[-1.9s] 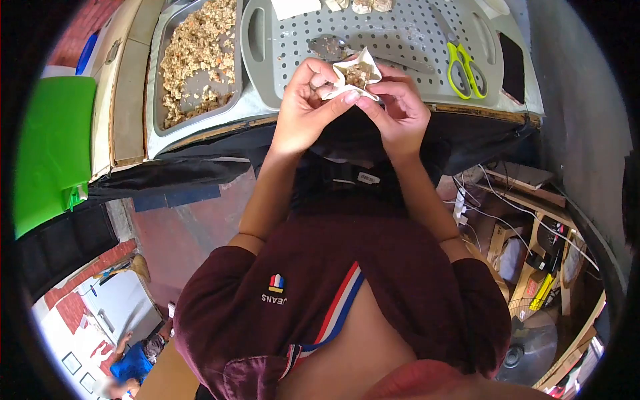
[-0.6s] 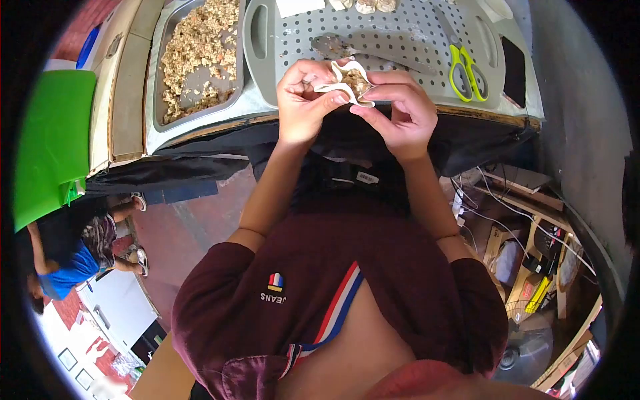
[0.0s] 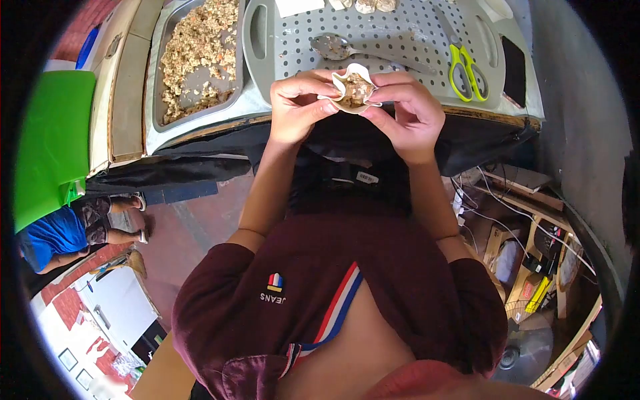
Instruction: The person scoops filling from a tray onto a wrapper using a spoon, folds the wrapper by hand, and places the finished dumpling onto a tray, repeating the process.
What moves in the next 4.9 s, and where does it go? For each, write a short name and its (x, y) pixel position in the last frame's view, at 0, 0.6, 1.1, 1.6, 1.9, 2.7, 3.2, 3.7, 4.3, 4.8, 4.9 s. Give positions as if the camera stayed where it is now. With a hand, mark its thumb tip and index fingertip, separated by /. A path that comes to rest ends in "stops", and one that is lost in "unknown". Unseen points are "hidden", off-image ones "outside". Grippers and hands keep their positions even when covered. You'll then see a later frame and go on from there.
open-topped dumpling in white wrapper: (353, 89) (355, 85) (356, 84) (360, 80) (363, 80) (351, 92) (357, 86) (351, 99) (329, 104) (289, 88) (282, 85)
left hand: (335, 108)/(333, 90) (344, 97)/(330, 82) (351, 100)/(319, 90) (347, 109)/(328, 94) (347, 110)/(343, 89) (336, 109)/(322, 79) (366, 95)/(369, 66) (377, 131)/(372, 80) (364, 110)/(354, 104) (325, 79)/(319, 88) (315, 71)/(315, 77)
right hand: (359, 114)/(371, 96) (359, 108)/(370, 94) (357, 106)/(374, 92) (362, 100)/(379, 86) (364, 97)/(381, 86) (352, 113)/(366, 88) (363, 102)/(372, 81) (357, 112)/(360, 94) (368, 86)/(371, 73) (382, 61)/(393, 53) (384, 58)/(393, 52)

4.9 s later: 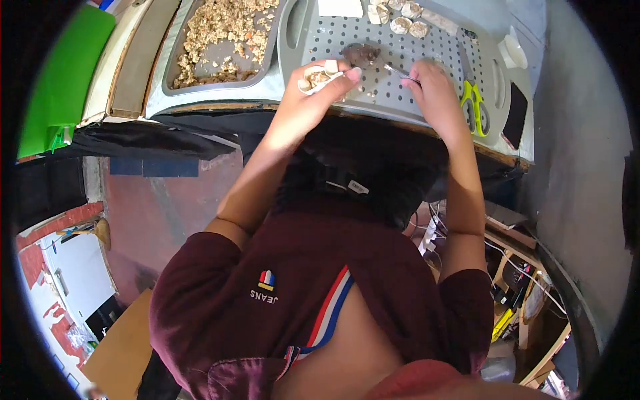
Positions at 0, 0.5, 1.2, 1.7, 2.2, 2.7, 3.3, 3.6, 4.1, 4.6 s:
open-topped dumpling in white wrapper: (318, 78) (308, 45) (338, 55) (341, 62) (343, 65) (343, 70) (344, 75) (344, 76) (341, 74) (307, 72)
metal spoon: (385, 66) (383, 80) (386, 84) (388, 88) (388, 92) (388, 95) (388, 97) (388, 99) (385, 98) (418, 68)
left hand: (354, 75)/(351, 80) (328, 31)/(336, 41) (364, 48)/(365, 61) (376, 65)/(373, 70) (382, 64)/(370, 81) (383, 71)/(374, 88) (381, 75)/(375, 89) (377, 76)/(373, 89) (373, 72)/(376, 81) (338, 67)/(325, 82)
right hand: (407, 79)/(416, 76) (422, 98)/(410, 84) (419, 106)/(409, 94) (420, 110)/(411, 98) (418, 113)/(409, 100) (418, 115)/(409, 103) (418, 118)/(410, 106) (416, 117)/(408, 107) (416, 117)/(409, 108) (437, 88)/(436, 81)

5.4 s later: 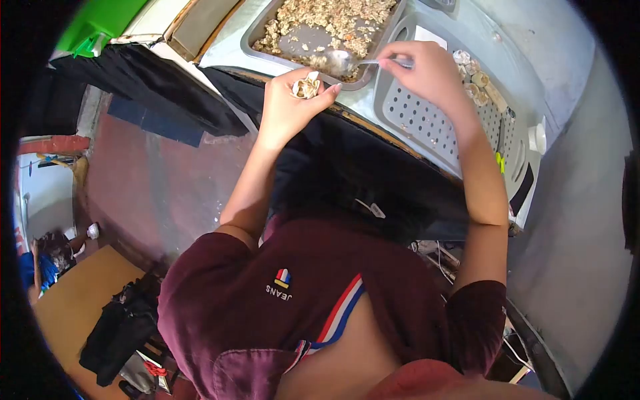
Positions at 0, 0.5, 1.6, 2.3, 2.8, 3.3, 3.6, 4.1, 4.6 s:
open-topped dumpling in white wrapper: (307, 87) (332, 57) (345, 28) (343, 26) (340, 27) (335, 29) (337, 30) (359, 46) (373, 53)
metal spoon: (366, 62) (398, 49) (407, 25) (416, 23) (414, 32) (414, 32) (418, 36) (425, 64) (446, 67)
left hand: (337, 89)/(317, 97) (356, 69)/(344, 65) (373, 37)/(363, 36) (366, 30)/(363, 31) (368, 38)/(362, 34) (367, 37)/(356, 28) (370, 39)/(357, 32) (387, 60)/(377, 48) (394, 68)/(389, 52)
right hand: (385, 60)/(386, 58) (428, 56)/(428, 52) (433, 39)/(431, 33) (443, 42)/(445, 35) (438, 44)/(439, 40) (439, 45)/(439, 43) (447, 53)/(447, 49) (454, 77)/(452, 74) (480, 86)/(475, 79)

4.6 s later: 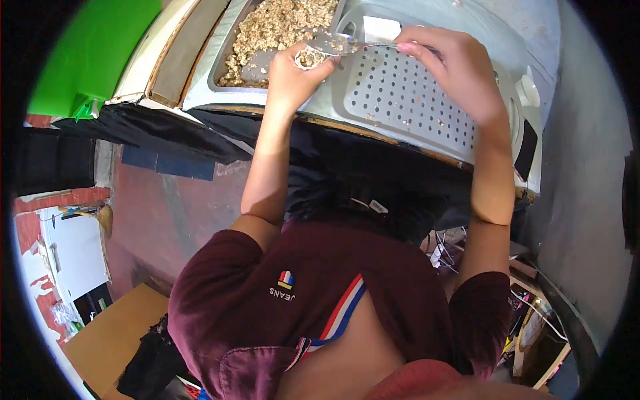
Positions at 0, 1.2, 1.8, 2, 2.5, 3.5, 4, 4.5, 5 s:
open-topped dumpling in white wrapper: (310, 58) (374, 76) (389, 86) (389, 89) (390, 93) (397, 105) (395, 105) (391, 99) (387, 100)
metal spoon: (366, 44) (416, 105) (421, 116) (421, 119) (421, 123) stops
left hand: (333, 64)/(326, 52) (400, 73)/(402, 79) (418, 98)/(414, 87) (415, 97)/(414, 88) (420, 103)/(416, 97) (408, 82)/(411, 107) (405, 83)/(407, 109) (424, 105)/(413, 113) (418, 101)/(408, 112)
right hand: (405, 48)/(403, 44) (447, 128)/(440, 119) (443, 136)/(440, 127) (441, 139)/(439, 130) (442, 143)/(438, 133) stops

